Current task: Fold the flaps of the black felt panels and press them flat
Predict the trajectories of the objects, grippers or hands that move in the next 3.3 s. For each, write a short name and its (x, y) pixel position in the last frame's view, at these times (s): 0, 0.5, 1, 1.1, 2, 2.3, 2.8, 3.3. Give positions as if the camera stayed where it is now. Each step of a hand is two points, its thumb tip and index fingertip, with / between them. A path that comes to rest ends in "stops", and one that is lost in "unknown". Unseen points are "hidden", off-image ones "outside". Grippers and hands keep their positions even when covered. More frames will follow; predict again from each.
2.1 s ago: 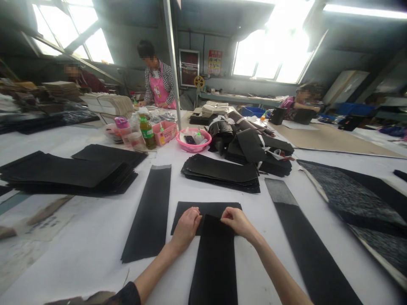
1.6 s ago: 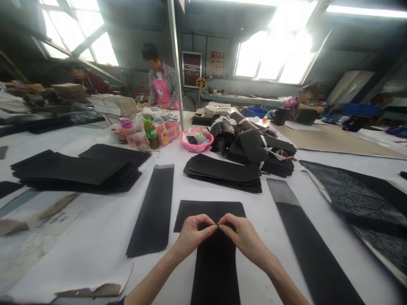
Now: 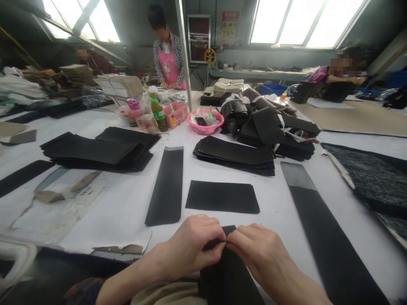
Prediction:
long black felt panel with folded end: (228, 275) (228, 276) (231, 268) (230, 268) (233, 272) (235, 272) (229, 260) (226, 255)
left hand: (220, 243)/(222, 248) (215, 244)/(217, 250) (210, 235)/(208, 210) (229, 242)/(226, 227) (242, 250)/(239, 243) (236, 238)/(232, 245) (217, 215)/(213, 224) (237, 227)/(233, 233)
right hand: (234, 242)/(236, 255) (239, 248)/(246, 262) (250, 242)/(253, 254) (246, 240)/(247, 250) (250, 242)/(250, 256) (250, 242)/(250, 252) (281, 235)/(280, 237) (246, 229)/(242, 238)

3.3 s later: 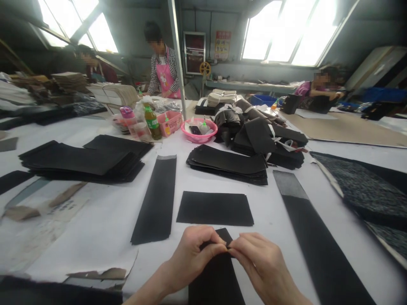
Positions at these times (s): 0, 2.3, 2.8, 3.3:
long black felt panel with grey flap: (157, 200) (158, 191) (159, 195) (157, 181)
left hand: (226, 245)/(222, 252) (157, 221)/(157, 207) (152, 240)/(159, 216) (137, 221)/(151, 208)

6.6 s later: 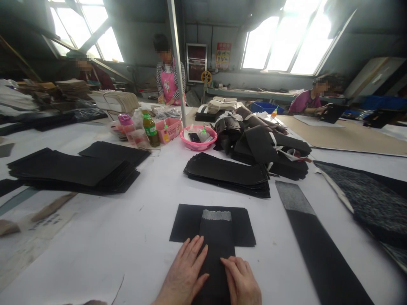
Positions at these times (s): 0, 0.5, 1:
right hand: (228, 269)/(222, 260) (230, 268)/(223, 259) (242, 265)/(239, 253)

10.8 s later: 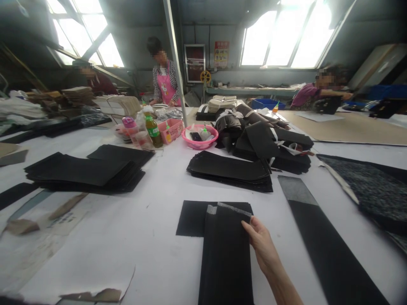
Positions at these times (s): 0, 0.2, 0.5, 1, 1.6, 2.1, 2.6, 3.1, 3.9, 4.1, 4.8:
long black felt panel with thin grey edge: (227, 257) (226, 254) (224, 248) (223, 242) stops
right hand: (243, 220)/(240, 217) (239, 219)/(234, 217) (237, 219)/(234, 221) (238, 217)/(238, 225) (236, 215)/(237, 223) stops

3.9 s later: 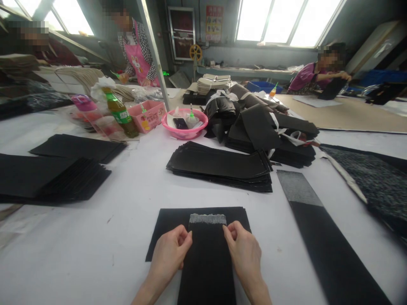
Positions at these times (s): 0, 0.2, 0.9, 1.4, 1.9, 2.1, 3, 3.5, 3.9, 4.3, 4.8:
long black felt panel with thin grey edge: (207, 267) (207, 267) (207, 267) (208, 269) (208, 271) (207, 273) (208, 280) (203, 281) (205, 281) (203, 285) (205, 285)
left hand: (192, 232)/(185, 248) (193, 231)/(186, 247) (192, 231)/(186, 246) (192, 231)/(186, 247) (190, 233)/(186, 245) (190, 233)/(186, 245) (195, 239)/(206, 230) (194, 241)/(205, 231) (188, 241)/(200, 230) (191, 235)/(197, 235) (193, 224)/(201, 216)
right hand: (227, 226)/(229, 236) (227, 226)/(229, 236) (227, 227)/(229, 236) (226, 226)/(229, 236) (227, 226)/(231, 234) (228, 227)/(231, 235) (240, 219)/(234, 229) (212, 244)/(206, 229) (225, 237)/(219, 227) (215, 222)/(207, 217) (215, 223)/(208, 222)

